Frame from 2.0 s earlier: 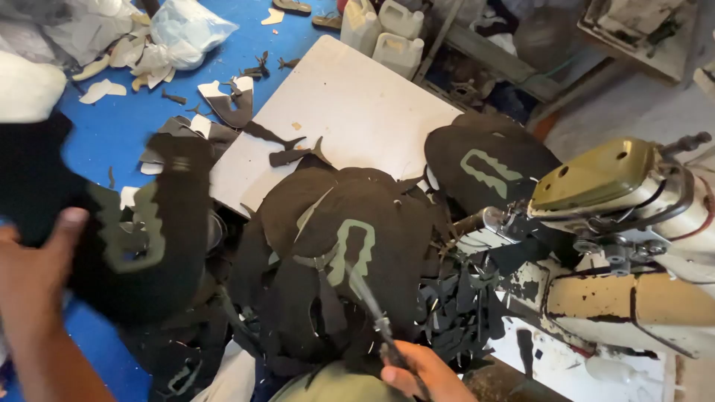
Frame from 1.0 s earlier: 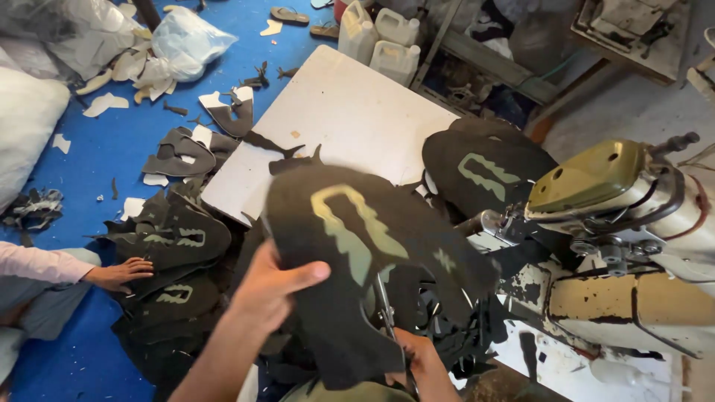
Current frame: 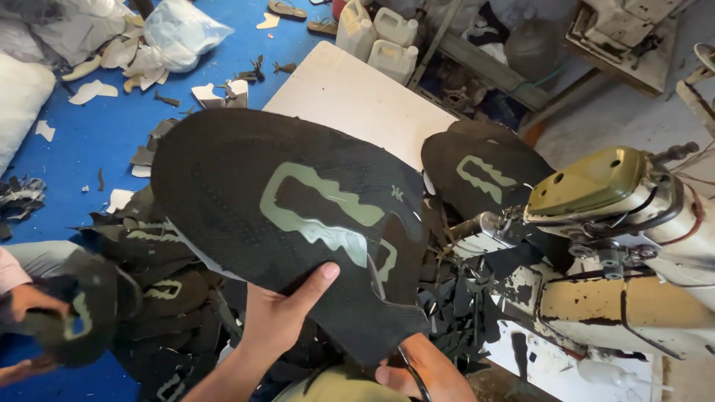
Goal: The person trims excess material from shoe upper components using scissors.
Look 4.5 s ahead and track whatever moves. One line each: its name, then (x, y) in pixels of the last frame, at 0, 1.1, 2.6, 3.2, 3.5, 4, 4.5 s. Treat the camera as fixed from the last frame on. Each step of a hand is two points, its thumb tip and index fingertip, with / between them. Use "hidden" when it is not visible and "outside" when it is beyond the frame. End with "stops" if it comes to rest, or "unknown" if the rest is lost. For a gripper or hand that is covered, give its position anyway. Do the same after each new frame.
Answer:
metal scissors: (409, 366) (391, 317) (380, 316) (386, 320) (389, 317) (380, 317) (387, 301)
black shoe upper with green trim: (318, 212) (347, 238) (368, 269) (368, 278) (366, 270) (366, 293) (368, 282)
left hand: (334, 276)/(329, 257) (342, 285)/(344, 266) (329, 278)/(333, 244) (337, 290)/(338, 258) (332, 286)/(332, 254) (340, 281)/(340, 251) (341, 286)/(336, 249)
right hand: (384, 369)/(377, 319) outside/(352, 358) (374, 371)/(369, 357) (383, 382)/(381, 351) (380, 368)/(375, 350) (367, 363)/(367, 351) (388, 371)/(385, 331)

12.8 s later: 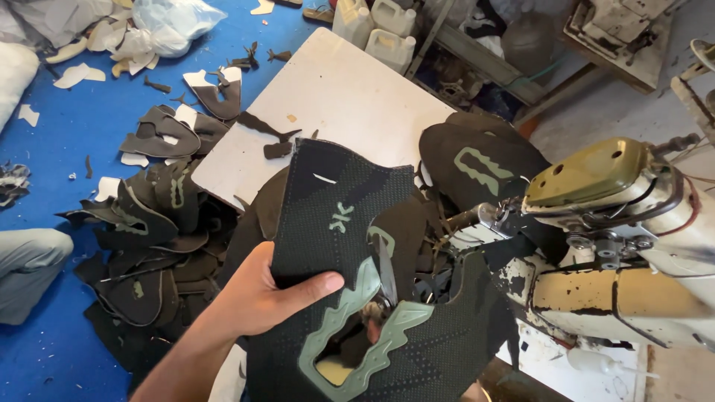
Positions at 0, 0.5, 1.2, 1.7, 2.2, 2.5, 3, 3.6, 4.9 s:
metal scissors: hidden hidden (371, 326) (417, 307) (395, 309) (365, 298) (435, 324) (399, 363) hidden
black shoe upper with green trim: (360, 329) (354, 332) (153, 235) (180, 226) stops
black shoe upper with green trim: (385, 240) (385, 240) (385, 240) (385, 240) (359, 221) (365, 222) (332, 168) (343, 198) (366, 228)
left hand: (332, 281)/(338, 272) (335, 289)/(337, 281) (96, 202)/(63, 176) (351, 260)/(331, 207) (314, 252)/(304, 241) (338, 277)/(336, 241) (312, 220)/(314, 191) (339, 263)/(335, 235) (357, 287)/(357, 274)

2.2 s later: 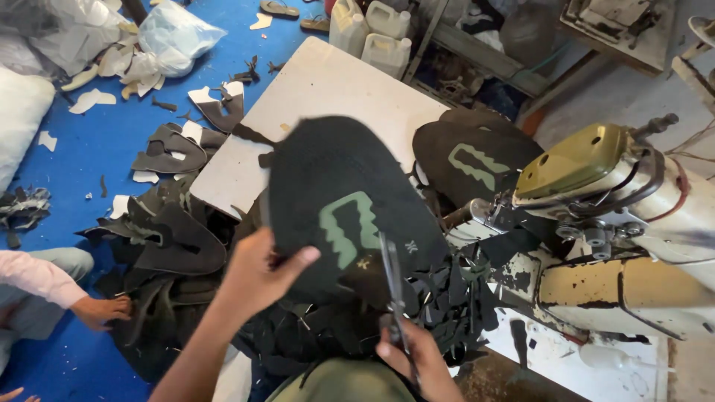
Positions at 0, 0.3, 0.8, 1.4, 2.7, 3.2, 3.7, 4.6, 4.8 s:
metal scissors: (397, 309) (367, 299) (440, 324) (402, 364) hidden hidden (399, 317) (379, 324) (379, 319)
black shoe upper with green trim: (350, 223) (356, 224) (317, 172) (329, 201) (353, 230) (349, 236) (348, 245) (357, 251) (348, 246)
left hand: (312, 255)/(302, 245) (337, 280)/(333, 244) (307, 224)/(308, 195) (334, 265)/(331, 238) (352, 289)/(352, 275) (349, 294)/(353, 283) (339, 296)/(343, 282) (325, 284)/(333, 269) (316, 274)/(328, 253)
right hand: (379, 344)/(391, 349) (358, 329)/(373, 341) (413, 348)/(412, 353) (374, 365)/(371, 312) unknown

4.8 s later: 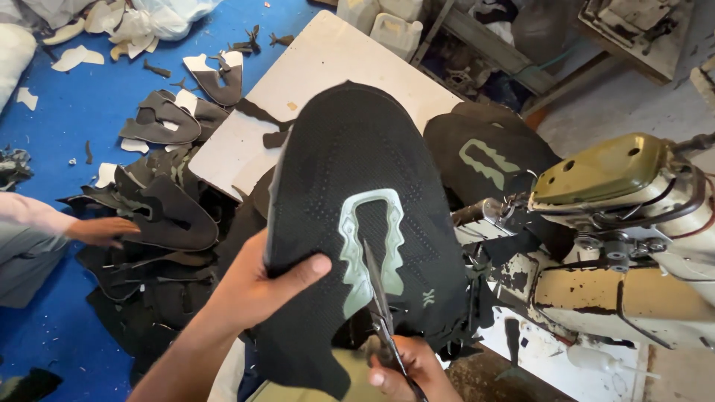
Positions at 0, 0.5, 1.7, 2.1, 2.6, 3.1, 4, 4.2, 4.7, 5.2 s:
metal scissors: (381, 314) (385, 319) (395, 322) (384, 314) (377, 311) (378, 309) (387, 302) (384, 304) (382, 294) (395, 284)
black shoe upper with green trim: (369, 243) (375, 263) (376, 266) (366, 276) (359, 272) (369, 289) (369, 287) (370, 284) (373, 276) (390, 270)
left hand: (325, 268)/(336, 246) (336, 272)/(341, 241) (345, 276)/(347, 240) (339, 264)/(342, 227) (325, 266)/(326, 228) (341, 281)/(346, 240) (341, 280)/(343, 226) (338, 271)/(344, 230) (340, 254)/(333, 227) (355, 260)/(355, 222)
right hand: (373, 371)/(382, 377) (379, 371)/(378, 366) (375, 358)/(380, 366) (373, 362)/(396, 374) (385, 363)/(375, 357) (380, 360)/(367, 320) (377, 356)/(361, 345) (377, 351)/(368, 345) (387, 345)/(372, 297) (399, 333)/(372, 278)

